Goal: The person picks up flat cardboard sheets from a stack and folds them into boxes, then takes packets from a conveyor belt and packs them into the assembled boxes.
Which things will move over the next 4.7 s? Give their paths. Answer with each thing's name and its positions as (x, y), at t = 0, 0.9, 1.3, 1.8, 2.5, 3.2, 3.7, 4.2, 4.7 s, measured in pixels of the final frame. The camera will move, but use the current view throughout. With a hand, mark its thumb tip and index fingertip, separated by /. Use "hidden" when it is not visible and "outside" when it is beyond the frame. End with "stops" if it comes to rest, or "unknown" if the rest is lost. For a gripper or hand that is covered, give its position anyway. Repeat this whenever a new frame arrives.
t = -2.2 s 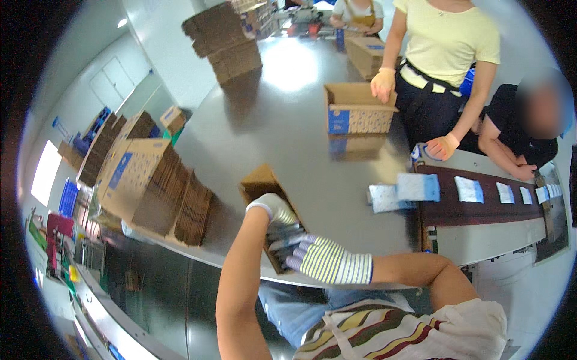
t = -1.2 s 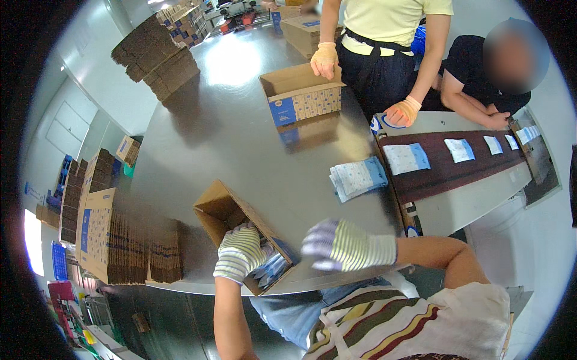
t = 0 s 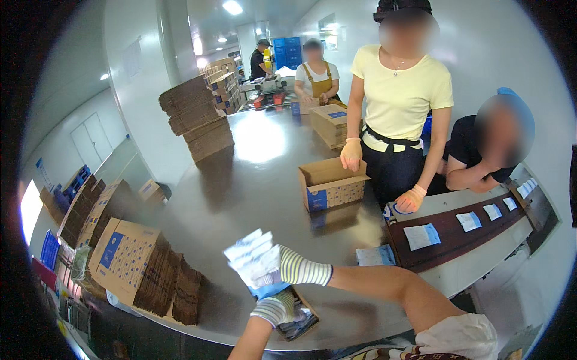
brown cardboard box with blue label: (288, 310) (261, 296) (269, 296) (259, 292) (257, 136) stops
brown cardboard box with blue label: (122, 259) (122, 259) (122, 259) (122, 259) (113, 263) (145, 234) (289, 314) (283, 317) (262, 312)
bunch of white and blue packets: (255, 262) (260, 283) (261, 277) (260, 272) hidden hidden hidden hidden hidden
left hand: (302, 315)/(294, 297) (290, 315)/(288, 301) (284, 288)/(273, 267) (277, 291)/(271, 266) (158, 253)/(146, 223) (144, 291)/(131, 269) (215, 342)/(220, 328) (223, 326)/(214, 326) (221, 330)/(203, 324)
right hand: (260, 280)/(246, 255) (304, 344)/(298, 333) (295, 340)/(286, 335) (275, 341)/(273, 334) (298, 334)/(285, 316) (309, 337)/(301, 320) (346, 249)/(333, 251) (322, 265)/(322, 259) (299, 278)/(300, 257)

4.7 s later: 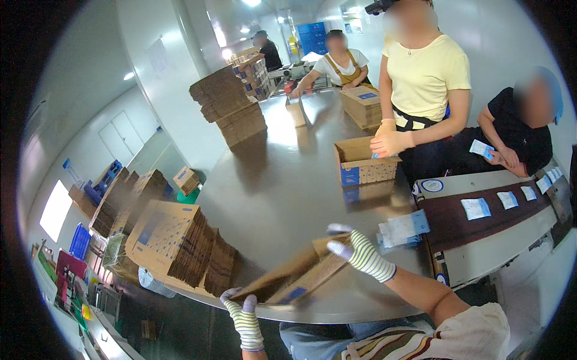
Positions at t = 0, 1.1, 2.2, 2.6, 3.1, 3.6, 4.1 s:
brown cardboard box with blue label: (293, 277) (291, 266) (288, 244) (297, 277) (296, 265) (284, 258) (279, 257)
left hand: (252, 295)/(235, 290) (293, 256)/(285, 258) (304, 270)/(284, 258) (317, 302)/(320, 288) (277, 314)/(259, 288) (313, 301)/(301, 296) (311, 302)/(303, 292)
right hand: (330, 246)/(332, 228) (309, 257)/(310, 243) (332, 255)/(333, 222) (293, 296)/(283, 282) (298, 293)/(298, 273) (302, 289)/(294, 271) (298, 291)/(288, 272)

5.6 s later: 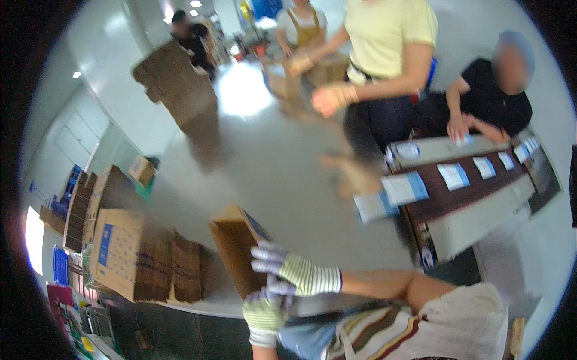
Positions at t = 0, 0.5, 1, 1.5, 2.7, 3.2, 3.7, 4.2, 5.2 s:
brown cardboard box with blue label: (243, 252) (251, 256) (249, 256) (246, 254) (256, 261) stops
bunch of white and blue packets: (375, 206) (375, 206) (375, 206) (371, 218) (269, 287) (274, 296) (290, 291) stops
bunch of white and blue packets: hidden hidden hidden hidden (374, 210) (374, 210) (374, 210) (374, 210) (289, 225)
left hand: (287, 298)/(273, 278) (286, 294)/(266, 272) (278, 302)/(267, 273) (282, 292)/(271, 268) (256, 253)/(250, 252) (279, 279)/(276, 276) (282, 275)/(274, 275) (284, 276)/(273, 275) (287, 276)/(279, 276)
right hand: (273, 288)/(260, 267) (364, 244)/(359, 225) (397, 180)/(392, 174) (374, 215)/(364, 204) (284, 278)/(265, 259) (295, 300)/(288, 293) (319, 302)/(315, 288) (341, 293)/(337, 280) (299, 248)/(278, 217)

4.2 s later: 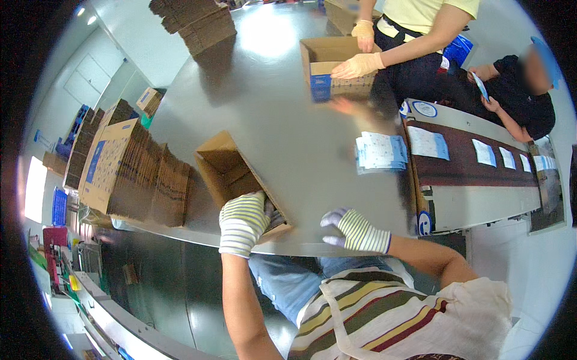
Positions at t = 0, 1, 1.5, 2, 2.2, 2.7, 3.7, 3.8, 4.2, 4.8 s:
brown cardboard box with blue label: (242, 186) (218, 201) (220, 208) (231, 204) (229, 203) (250, 198) (250, 203) (247, 205) (230, 212) (258, 222)
bunch of white and blue packets: (273, 217) (274, 220) (269, 228) (263, 237) stops
bunch of white and blue packets: (380, 151) (283, 138) (218, 185) (255, 203) (251, 211) (255, 214) (266, 223) (265, 224) (267, 225) (291, 231)
bunch of white and blue packets: hidden (382, 159) (382, 159) (382, 159) (382, 159) (382, 159) (378, 162) (374, 166) (352, 208) (238, 162)
left hand: (269, 205)/(258, 203) (273, 206)/(265, 205) (282, 206)/(275, 195) (245, 179)/(241, 179) (252, 187)/(250, 187) (264, 207)/(252, 199) (264, 206)/(254, 196) (264, 206)/(253, 197) (266, 206)/(254, 195) (296, 211)/(282, 198)
right hand: (327, 239)/(326, 224) (291, 172)/(275, 135) (245, 187)/(244, 170) (260, 222)/(246, 180) (271, 258)/(261, 242) (286, 265)/(275, 250) (386, 162)/(386, 151) (382, 167)/(381, 152) (358, 214)/(348, 211) (249, 190)/(242, 154)

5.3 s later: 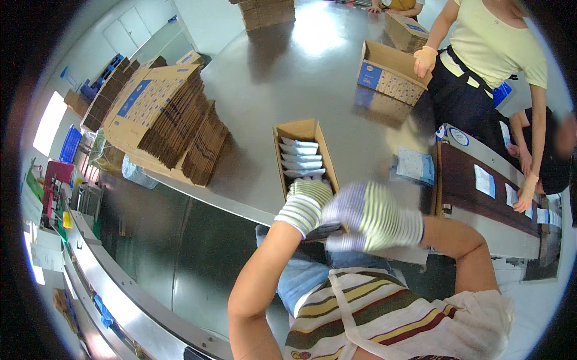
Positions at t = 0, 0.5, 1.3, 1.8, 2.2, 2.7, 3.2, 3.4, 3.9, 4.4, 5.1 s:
brown cardboard box with blue label: (307, 175) (337, 48) outside outside outside outside outside outside outside hidden hidden
brown cardboard box with blue label: (149, 103) (149, 103) (139, 109) (251, 143) (317, 196) (291, 181) (289, 186) (287, 182) (284, 174) (296, 159) (295, 196)
bunch of white and blue packets: (301, 157) (324, 49) hidden hidden hidden hidden hidden hidden hidden hidden hidden
left hand: (329, 199)/(319, 189) (291, 203)/(296, 187) (195, 82)/(199, 70) (215, 201)/(199, 184) (251, 195)/(245, 194) (230, 190)/(219, 191) (265, 194)/(236, 171) (237, 180)/(219, 165) (300, 207)/(281, 184) (315, 217)/(300, 199) (238, 250)/(224, 216)
right hand: (332, 242)/(325, 212) (315, 88)/(314, 68) (311, 186)/(312, 166) (358, 134)/(350, 121) (385, 130)/(373, 122) (359, 138)/(358, 121) (329, 192)/(340, 180) (320, 183)/(337, 173) (307, 175)/(307, 158) (331, 175)/(343, 129) (290, 223)/(283, 208)

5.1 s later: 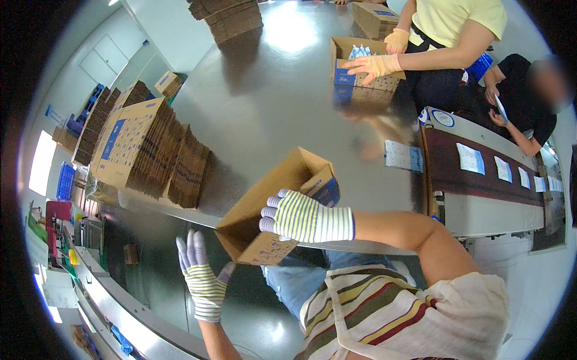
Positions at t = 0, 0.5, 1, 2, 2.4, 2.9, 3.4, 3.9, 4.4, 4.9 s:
brown cardboard box with blue label: (278, 207) (284, 194) (283, 193) (278, 194) (280, 196) (279, 194) (279, 192) (281, 192) (282, 189) (284, 184)
left hand: (233, 267)/(212, 237) (316, 252)/(299, 245) (301, 244)/(299, 245) (300, 242)/(300, 242) (302, 241)/(301, 241) (302, 243)/(301, 241) (302, 244)/(301, 242) (307, 244)/(303, 238) (317, 246)/(312, 223) (316, 246)/(312, 220)
right hand: (276, 235)/(266, 222) (292, 191)/(286, 184) (294, 192)/(285, 188) (292, 189)/(280, 186) (293, 189)/(282, 187) (293, 189)/(281, 186) (294, 190)/(282, 186) (292, 192)/(282, 187) (329, 178)/(324, 162) (411, 145)/(400, 134)

